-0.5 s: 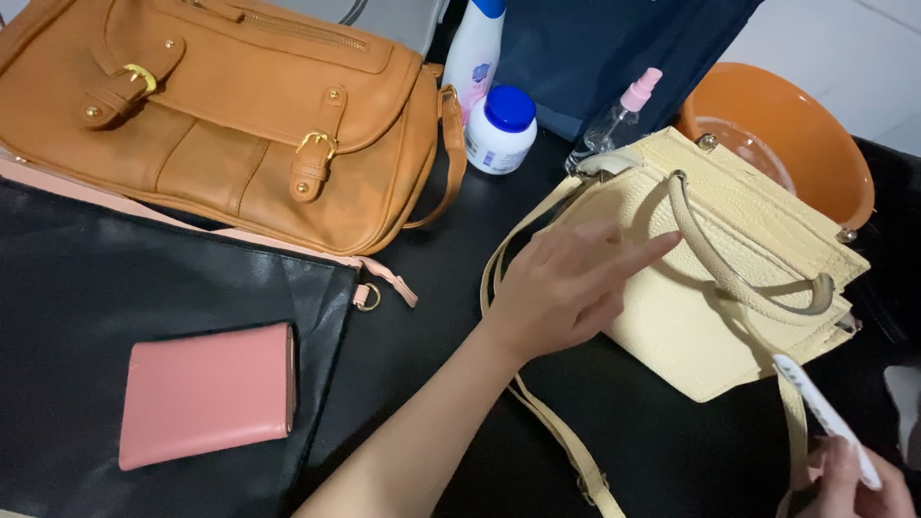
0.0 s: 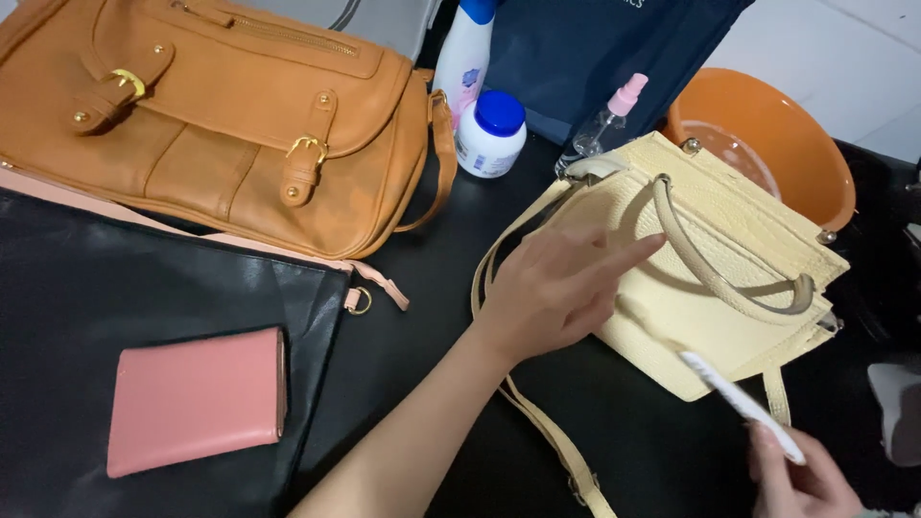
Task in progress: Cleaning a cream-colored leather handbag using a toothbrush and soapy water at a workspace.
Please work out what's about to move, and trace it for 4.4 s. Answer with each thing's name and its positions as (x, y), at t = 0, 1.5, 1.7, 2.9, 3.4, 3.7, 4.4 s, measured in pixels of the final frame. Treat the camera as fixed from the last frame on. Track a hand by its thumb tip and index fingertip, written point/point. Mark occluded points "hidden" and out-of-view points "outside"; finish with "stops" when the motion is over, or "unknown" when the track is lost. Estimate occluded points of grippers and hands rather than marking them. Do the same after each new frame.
white toothbrush: (724, 387) (764, 379) (712, 388) (770, 380) (685, 381) (689, 377) (762, 375)
left hand: (616, 275)/(651, 242) (607, 265)/(649, 240) (601, 262)/(647, 241) (610, 277)/(657, 253) (600, 269)/(659, 250) stops
right hand: (762, 425)/(765, 425) (792, 432)/(783, 430) (752, 427)/(754, 422) (790, 431)/(781, 429) (722, 424)/(725, 426) (729, 423)/(726, 428) (814, 431)/(798, 433)

